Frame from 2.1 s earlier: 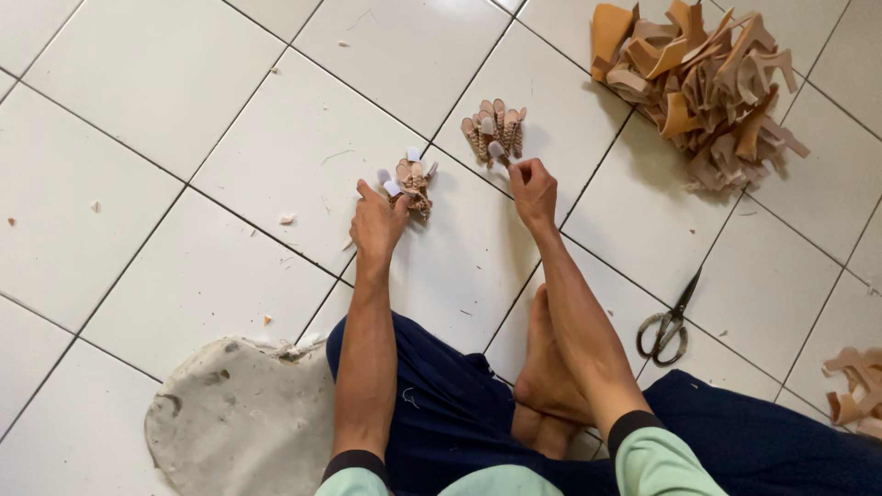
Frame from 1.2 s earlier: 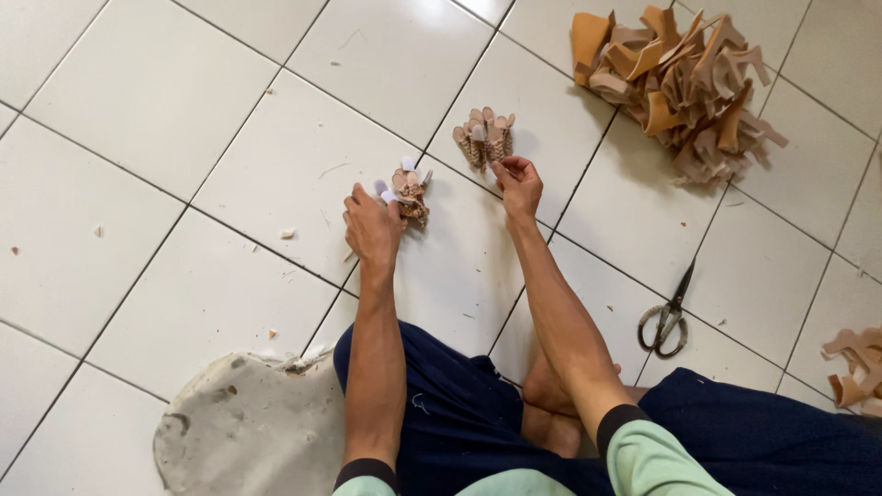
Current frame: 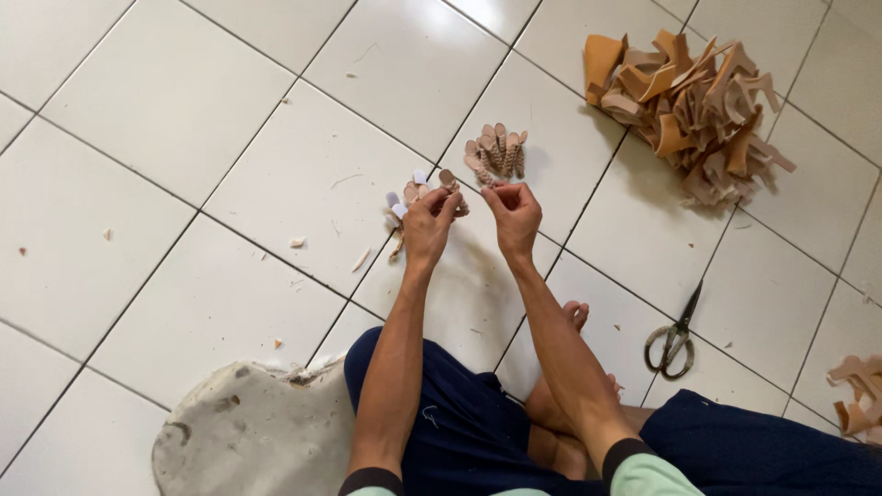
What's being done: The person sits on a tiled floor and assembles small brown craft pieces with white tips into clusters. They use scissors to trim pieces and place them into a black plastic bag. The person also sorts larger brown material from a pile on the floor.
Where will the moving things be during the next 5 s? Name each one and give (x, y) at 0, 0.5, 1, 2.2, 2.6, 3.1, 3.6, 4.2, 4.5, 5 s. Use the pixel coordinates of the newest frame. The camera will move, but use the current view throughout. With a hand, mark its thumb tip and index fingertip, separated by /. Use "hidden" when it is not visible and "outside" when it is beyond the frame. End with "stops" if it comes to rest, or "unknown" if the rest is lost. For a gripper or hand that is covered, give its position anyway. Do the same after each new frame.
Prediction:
bunch of small braided straps with white tips: (416, 201) (412, 203) (420, 211) (410, 193) (411, 199) (381, 207) (403, 205) (395, 213) (391, 216) (404, 209)
bunch of small brown braided straps: (495, 154) (496, 155) (499, 155) (499, 155) (499, 155) (500, 150) (494, 188) (504, 201) stops
left hand: (457, 194)/(458, 192) (459, 197)/(452, 193) (388, 183)/(387, 175) (433, 202)/(376, 174) (420, 210)/(401, 188) (394, 201)/(382, 189) (424, 202)/(410, 189) (402, 214)/(360, 194) (381, 226)/(356, 215) (398, 212)/(391, 210)
right hand: (488, 189)/(495, 193) (485, 203)/(494, 197) (498, 198)/(518, 188) (484, 262)/(491, 250) (480, 260)/(491, 247) (457, 160)/(520, 125) (483, 195)/(493, 179) (454, 250)/(464, 235) (404, 212)/(418, 195) (414, 195)/(419, 187)

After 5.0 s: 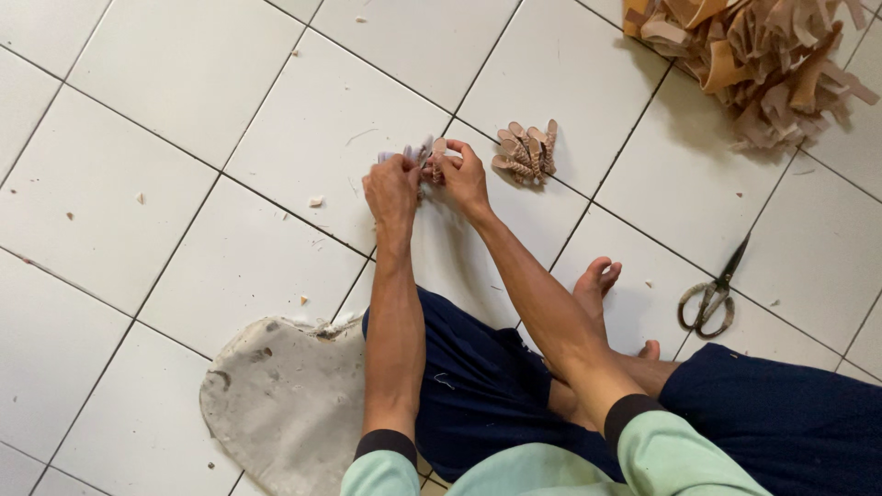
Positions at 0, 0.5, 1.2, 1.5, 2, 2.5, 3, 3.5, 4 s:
bunch of small braided straps with white tips: (425, 165) (423, 165) (414, 175) (412, 169) (409, 172) (408, 166) (401, 181) (398, 186) (413, 155)
left hand: (419, 168)/(411, 167) (432, 168)/(423, 165) (407, 149)/(395, 146) (417, 147)/(403, 145) (390, 140)/(383, 149) (394, 138)/(395, 144) (385, 158)/(377, 151) (360, 170)/(352, 160) (402, 155)/(393, 143)
right hand: (435, 150)/(440, 142) (435, 152)/(447, 137) (429, 160)/(446, 163) (429, 155)/(443, 146) (427, 150)/(431, 142) (427, 144)/(439, 121) (422, 147)/(433, 126) (417, 177)/(433, 176) (431, 161)/(439, 139)

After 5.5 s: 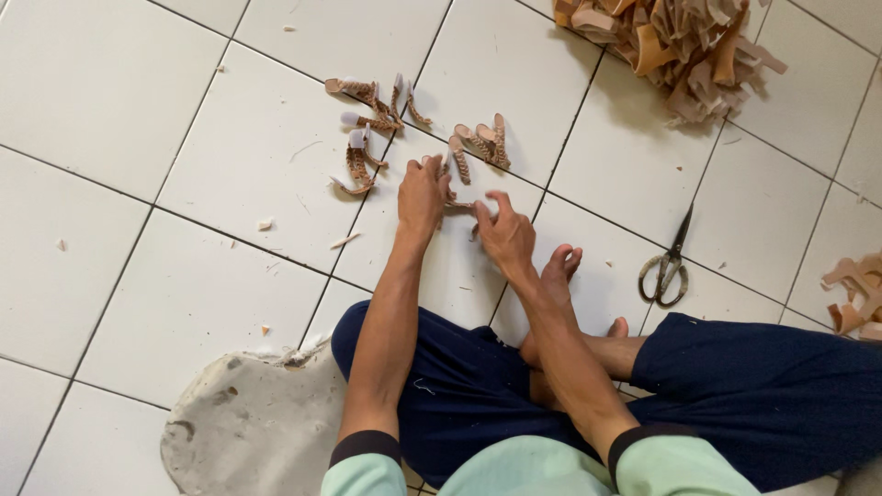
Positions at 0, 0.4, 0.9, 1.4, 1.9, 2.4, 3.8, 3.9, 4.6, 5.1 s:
bunch of small braided straps with white tips: (361, 145) (361, 145) (361, 145) (361, 145) (361, 145) (362, 113) (623, 311) (635, 324) (792, 254) (730, 24)
bunch of small brown braided straps: (471, 152) (475, 150) (483, 140) (441, 181) (474, 162) hidden hidden hidden hidden hidden
black metal scissors: (670, 262) (670, 262) (670, 262) (670, 262) (670, 262) (670, 262) (670, 262) (670, 262) (582, 216) (378, 336)
left hand: (449, 175)/(439, 154) (433, 182)/(421, 174) (432, 191)/(410, 161) (416, 191)/(391, 184) (366, 186)/(322, 186) (356, 128)/(336, 113) (664, 298)/(658, 284) (668, 310)/(665, 297) (581, 233)/(585, 215) (413, 343)/(377, 329)
right hand: (476, 208)/(484, 207) (464, 172)/(470, 164) (480, 150)/(504, 129) (443, 168)/(452, 130) (472, 167)/(479, 149) (367, 105)/(363, 77) (635, 293)/(598, 272) (652, 308)/(622, 284) (829, 248)/(786, 224) outside/(703, 20)

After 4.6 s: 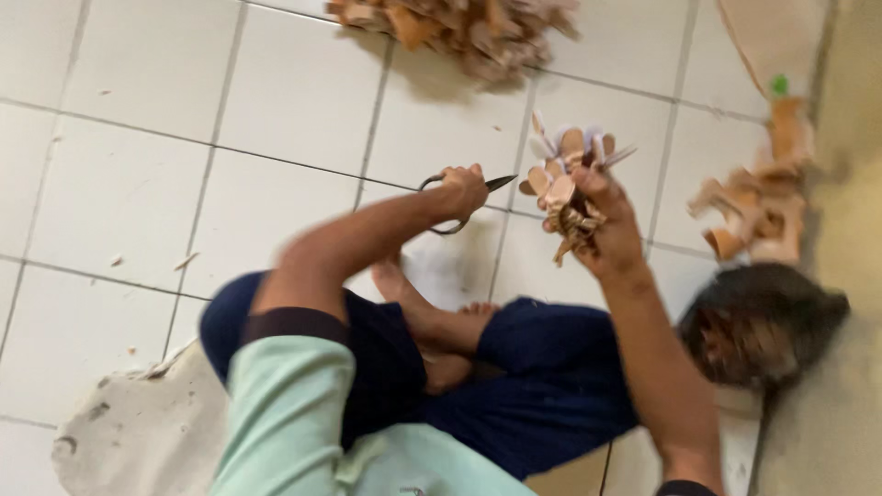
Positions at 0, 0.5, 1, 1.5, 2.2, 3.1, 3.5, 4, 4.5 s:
bunch of small braided straps with white tips: (571, 186) outside outside outside hidden hidden hidden outside hidden
black metal scissors: (469, 193) (223, 338) outside hidden hidden outside outside outside hidden
left hand: (465, 210)/(468, 191) (248, 339)/(225, 332) outside unknown
right hand: (584, 172)/(562, 158) outside outside outside unknown

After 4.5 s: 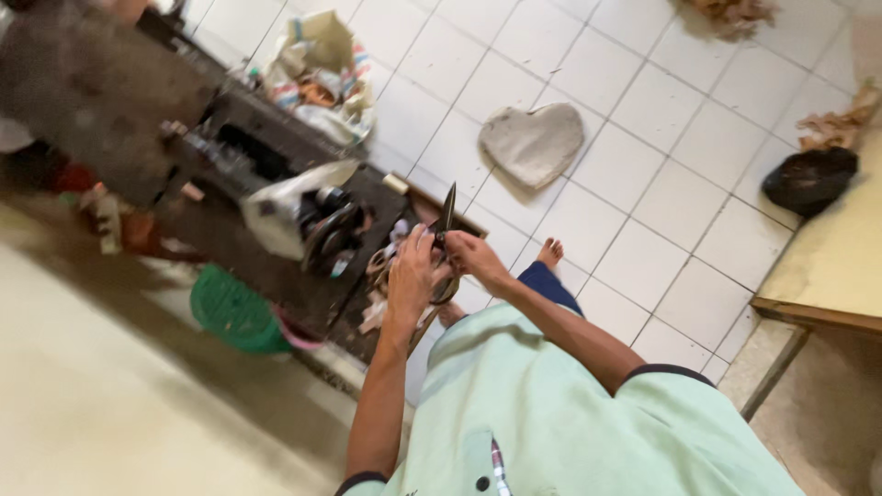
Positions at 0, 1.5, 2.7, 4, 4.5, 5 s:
black metal scissors: (442, 241) outside (632, 45) outside stops
left hand: (444, 268)/(431, 233) (727, 62)/(733, 26) (616, 65)/(613, 57) (570, 24)/(559, 21) outside outside
right hand: (448, 237)/(436, 240) (753, 24)/(732, 35) outside (703, 9)/(714, 6) (706, 20)/(717, 16) (734, 18)/(742, 14)

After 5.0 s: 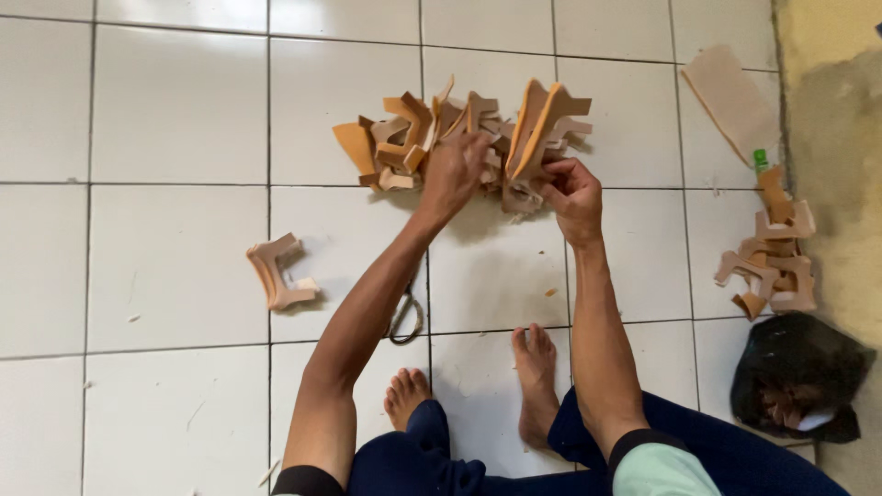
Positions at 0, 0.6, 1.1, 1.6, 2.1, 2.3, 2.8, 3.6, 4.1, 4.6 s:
tan leather cutout: (544, 127) (259, 280) (207, 282) stops
tan leather cutout: hidden (464, 146) (522, 126) (472, 130) (245, 250) (243, 261) stops
tan leather cutout: hidden hidden hidden hidden (498, 140) (503, 133) (505, 123) (242, 256) stops
tan leather cutout: hidden hidden hidden hidden hidden hidden hidden (458, 150) (517, 142) (485, 143)
left hand: (485, 140)/(485, 139) (270, 283)/(242, 273) (456, 144)/(460, 115) (478, 160)/(470, 150) (284, 237)/(233, 225) (396, 169)/(401, 156) (496, 139)/(487, 133) (271, 228)/(224, 217) (462, 175)/(460, 160) (467, 184)/(461, 169)
right hand: (537, 184)/(544, 169) (478, 169)/(493, 146) (508, 153)/(521, 136) (479, 181)/(482, 164) (490, 163)/(501, 152) (498, 160)/(510, 148) (497, 174)/(498, 147) (445, 177)/(457, 157) (502, 180)/(508, 164) (475, 206)/(487, 180)

